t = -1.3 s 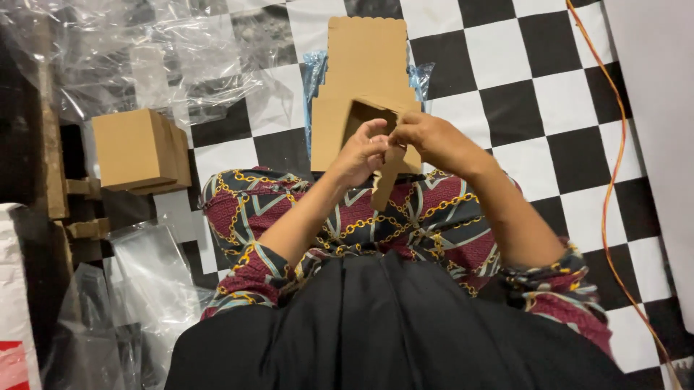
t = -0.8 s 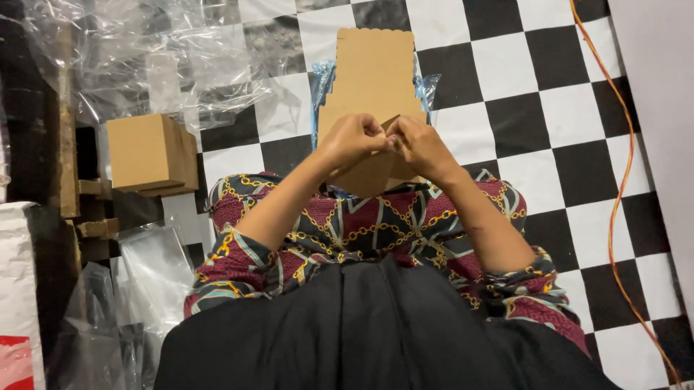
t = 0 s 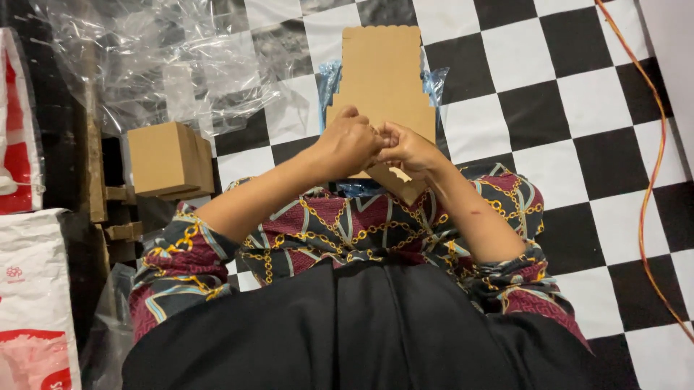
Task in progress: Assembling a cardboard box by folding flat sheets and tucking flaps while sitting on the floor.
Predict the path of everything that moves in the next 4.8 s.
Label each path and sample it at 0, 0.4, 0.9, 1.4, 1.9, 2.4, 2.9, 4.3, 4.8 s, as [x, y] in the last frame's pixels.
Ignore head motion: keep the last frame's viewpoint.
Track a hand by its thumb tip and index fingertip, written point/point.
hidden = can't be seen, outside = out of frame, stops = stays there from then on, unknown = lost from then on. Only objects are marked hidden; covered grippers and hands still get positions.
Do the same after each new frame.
brown cardboard box with scalloped lid: [388, 168] [374, 149] [397, 139] [392, 158] [391, 156] [390, 142] [391, 130] [391, 139] [382, 140]
left hand: [373, 159]/[370, 148] [375, 138]/[357, 137] [341, 135]/[335, 134] [340, 132]/[343, 121] [343, 140]/[344, 118] [343, 140]/[342, 123] [351, 155]/[364, 124] [355, 147]/[355, 150] [350, 165]/[347, 158]
right hand: [373, 158]/[372, 137] [373, 123]/[380, 101] [349, 131]/[361, 101] [348, 138]/[357, 129] [346, 144]/[351, 136] [341, 141]/[342, 144] [359, 137]/[361, 131] [428, 135]/[428, 137] [421, 159]/[422, 142]

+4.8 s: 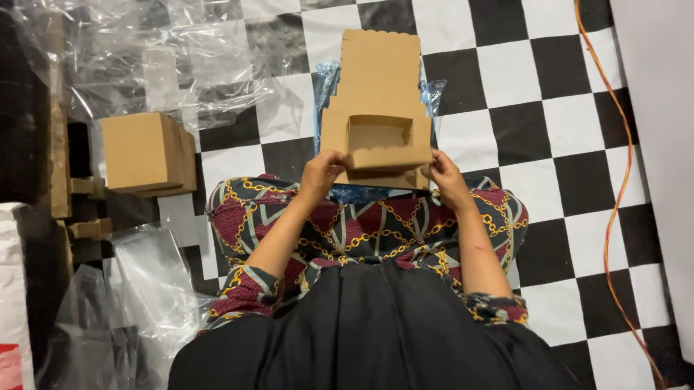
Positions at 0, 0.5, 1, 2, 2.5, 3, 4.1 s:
brown cardboard box with scalloped lid: [384, 146] [385, 153] [379, 132] [394, 130] [392, 107] [220, 130] [103, 159]
left hand: [349, 168]/[347, 161] [348, 173]/[343, 174] [344, 137]/[342, 131] [370, 148]/[361, 113] [370, 105]/[355, 65] [201, 155]/[201, 148] [113, 206]/[58, 227]
right hand: [422, 168]/[424, 151] [408, 179]/[424, 173] [414, 137]/[418, 131] [428, 134]/[432, 109] [436, 94]/[439, 74] [267, 130]/[273, 101] [266, 139]/[265, 126]

